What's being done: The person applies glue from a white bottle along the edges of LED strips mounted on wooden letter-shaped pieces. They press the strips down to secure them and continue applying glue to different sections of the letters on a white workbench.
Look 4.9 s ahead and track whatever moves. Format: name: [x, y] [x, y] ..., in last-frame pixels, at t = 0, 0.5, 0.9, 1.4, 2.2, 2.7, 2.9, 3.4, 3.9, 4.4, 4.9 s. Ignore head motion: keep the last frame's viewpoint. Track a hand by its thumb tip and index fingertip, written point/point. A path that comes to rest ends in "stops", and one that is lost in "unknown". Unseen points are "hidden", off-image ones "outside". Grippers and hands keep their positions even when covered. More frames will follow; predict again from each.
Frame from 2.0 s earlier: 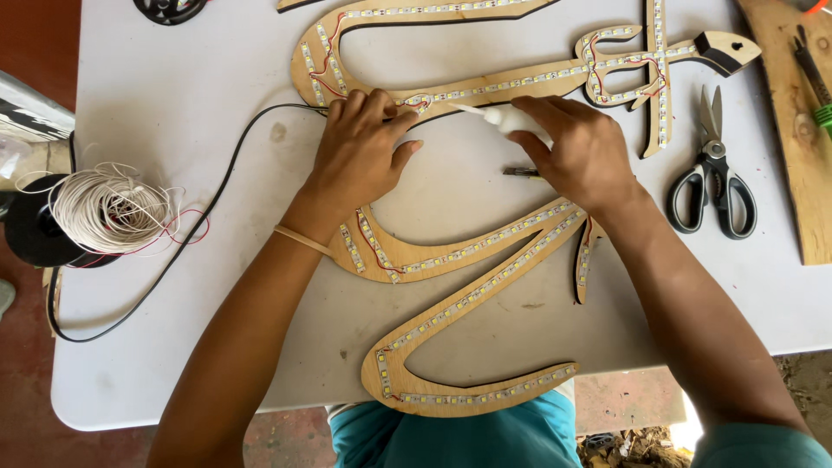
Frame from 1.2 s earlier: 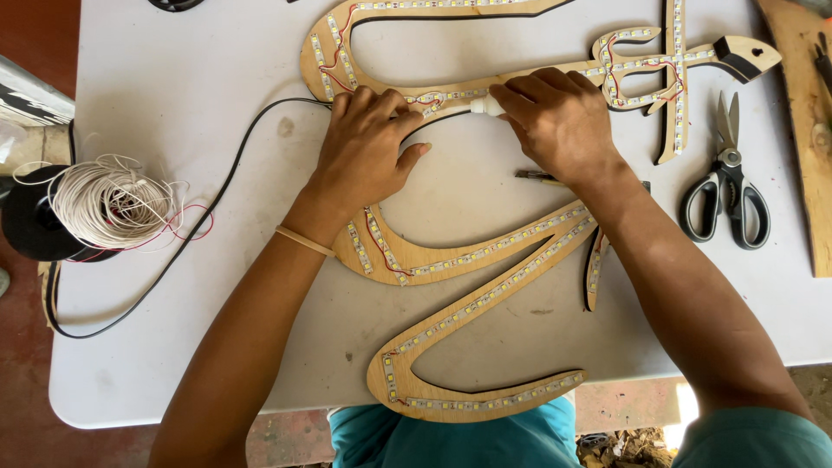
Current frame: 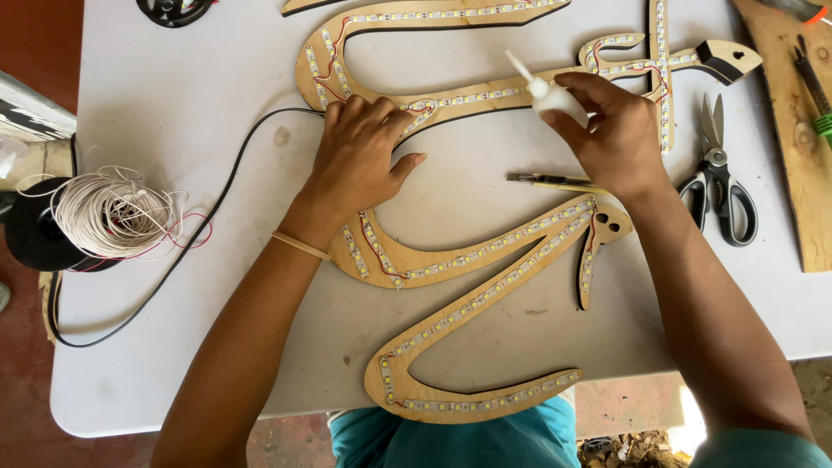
white glue bottle: [554, 103] [605, 114] [674, 96] [625, 89] [520, 15] [512, 14] [513, 12] [517, 17] [541, 0] outside outside
left hand: [420, 157]/[409, 120] [426, 157]/[415, 125] [374, 124]/[360, 74] [431, 55]/outside [415, 26]/outside [414, 28]/outside [415, 27]/outside [414, 28]/outside [391, 13]/outside [287, 27]/outside [272, 22]/outside
right hand: [548, 115]/[559, 83] [592, 119]/[608, 98] [657, 102]/[681, 89] [615, 95]/[631, 63] [532, 20]/outside [533, 8]/outside [534, 10]/outside [538, 23]/[526, 10] [543, 18]/outside outside outside

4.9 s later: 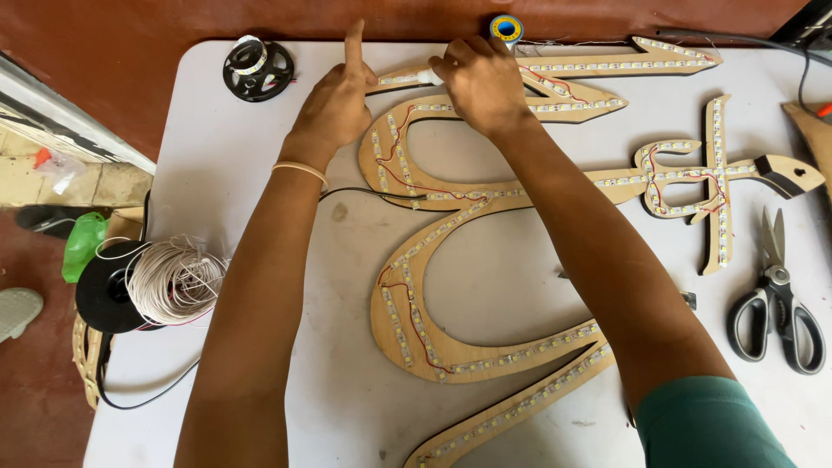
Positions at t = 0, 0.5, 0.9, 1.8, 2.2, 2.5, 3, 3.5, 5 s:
white glue bottle: [438, 77] [431, 77] [431, 77] [520, 73] [602, 78] [680, 84] [636, 77] [628, 78] [742, 89]
left hand: [348, 107]/[361, 25] [349, 108]/[360, 26] [349, 108]/[360, 24] [361, 107]/[380, 25] [366, 117]/[387, 25] [378, 91]/[408, 16] [528, 89]/[574, 24] [528, 92]/[574, 27] [577, 105]/[632, 34]
right hand: [452, 72]/[435, 60] [452, 77]/[432, 66] [452, 76]/[433, 67] [523, 83]/[516, 52] [595, 87]/[600, 58] [669, 96]/[680, 66] [638, 91]/[645, 68] [640, 86]/[639, 73] [772, 98]/[752, 86]

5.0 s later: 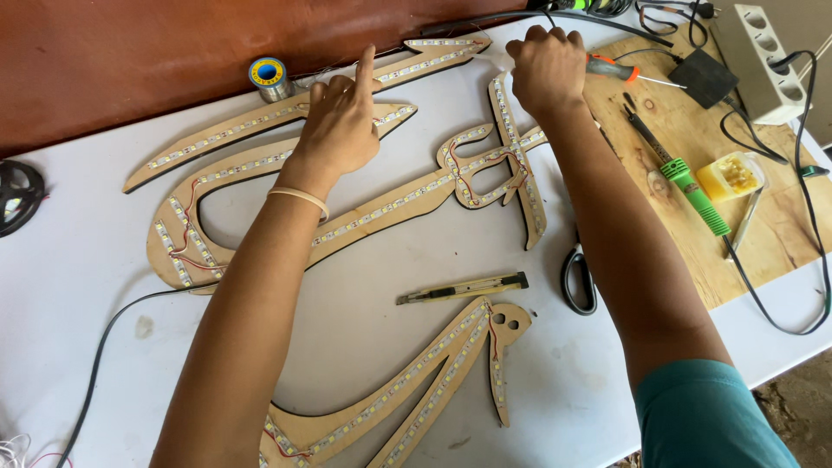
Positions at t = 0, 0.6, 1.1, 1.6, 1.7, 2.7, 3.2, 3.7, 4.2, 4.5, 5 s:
white glue bottle: [510, 64] [513, 64] [519, 53] [516, 50] [516, 50] [518, 47] [582, 82] [611, 143] stops
left hand: [362, 125]/[371, 50] [363, 129]/[372, 56] [355, 133]/[365, 60] [374, 129]/[385, 52] [380, 129]/[392, 53] [389, 131]/[403, 58] [454, 58]/[469, 45] [452, 49]/[467, 44] [453, 46]/[470, 43] [455, 49]/[469, 43] [468, 41]/[467, 39]
right hand: [533, 65]/[517, 58] [538, 67]/[523, 60] [538, 60]/[532, 53] [537, 53]/[525, 49] [535, 56]/[525, 50] [541, 52]/[527, 42] [576, 77]/[595, 61] [604, 148]/[621, 122] stops

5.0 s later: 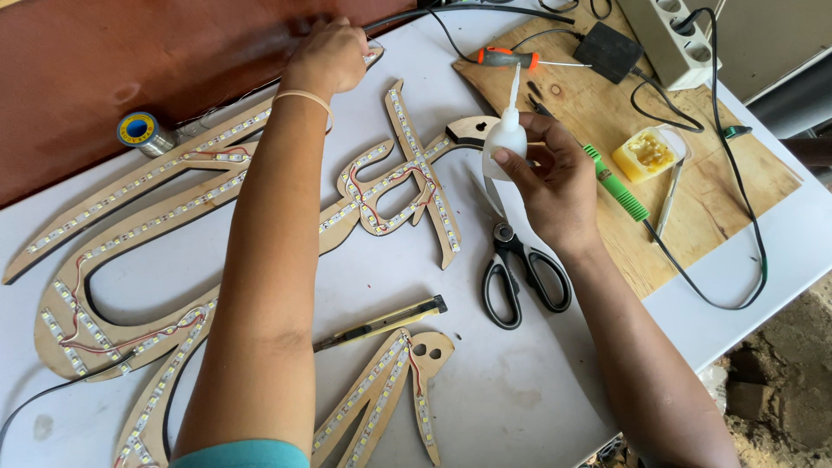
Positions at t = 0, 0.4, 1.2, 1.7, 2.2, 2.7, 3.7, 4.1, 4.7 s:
white glue bottle: [504, 144] [503, 146] [504, 148] [502, 152] [410, 75] [368, 63] [354, 59] [352, 58] [374, 56]
left hand: [362, 53]/[364, 50] [366, 50]/[363, 51] [358, 56]/[361, 51] [352, 69]/[358, 47] [270, 93]/[285, 39] [275, 101]/[288, 42] [277, 95]/[288, 44] [278, 94]/[289, 42] [281, 92]/[293, 47]
right hand: [496, 154]/[511, 124] [494, 155]/[511, 125] [495, 156]/[510, 127] [493, 159]/[507, 131] [403, 85]/[403, 56] [380, 72]/[363, 52] [375, 53]/[359, 49] [372, 53]/[358, 48] [400, 58]/[381, 50]

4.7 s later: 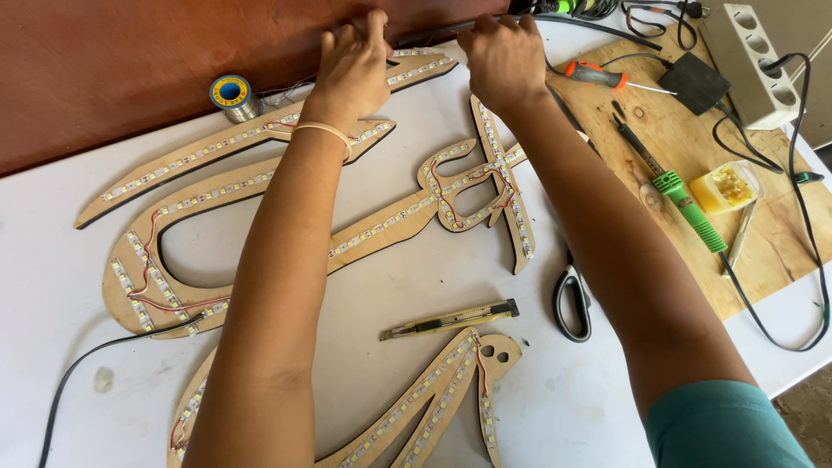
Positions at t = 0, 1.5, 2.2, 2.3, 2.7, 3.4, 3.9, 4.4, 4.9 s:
white glue bottle: [462, 53] [573, 166] [482, 82] [471, 74] [457, 72] [456, 71] [459, 72] [463, 76] [282, 133]
left hand: [362, 76]/[386, 33] [374, 95]/[375, 81] [355, 94]/[385, 83] [357, 95]/[384, 84] [379, 114]/[386, 83] [366, 102]/[383, 84] [372, 108]/[385, 84] [267, 125]/[296, 74] [117, 213]/[143, 144]
right hand: [486, 59]/[470, 48] [570, 175]/[584, 143] [493, 91]/[485, 69] [493, 75]/[484, 68] [479, 68]/[471, 68] [479, 68]/[471, 67] [487, 75]/[473, 68] [473, 88]/[471, 67] [304, 137]/[293, 124]

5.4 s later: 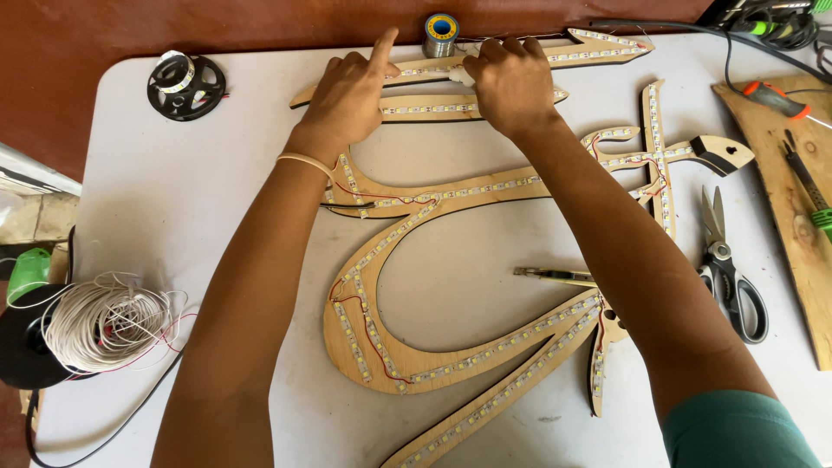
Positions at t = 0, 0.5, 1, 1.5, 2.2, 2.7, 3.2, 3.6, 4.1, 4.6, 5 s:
white glue bottle: [467, 74] [462, 74] [498, 69] [596, 105] [673, 206] [667, 208] [647, 210] [644, 212] [653, 209] [576, 185] [435, 114]
left hand: [356, 103]/[394, 32] [375, 89]/[408, 22] [383, 97]/[415, 17] [388, 90]/[427, 18] [390, 82]/[430, 12] [314, 96]/[358, 27] [298, 102]/[319, 81] [286, 100]/[320, 83] [309, 121]/[321, 92] [340, 123]/[364, 108] [339, 122]/[361, 112]
right hand: [486, 78]/[472, 66] [483, 72]/[471, 64] [507, 79]/[505, 60] [586, 119]/[595, 86] [666, 218]/[684, 190] [659, 222]/[677, 193] [639, 225]/[662, 201] [639, 223]/[659, 200] [643, 223]/[663, 201] [564, 196]/[575, 165] [441, 127]/[433, 101]

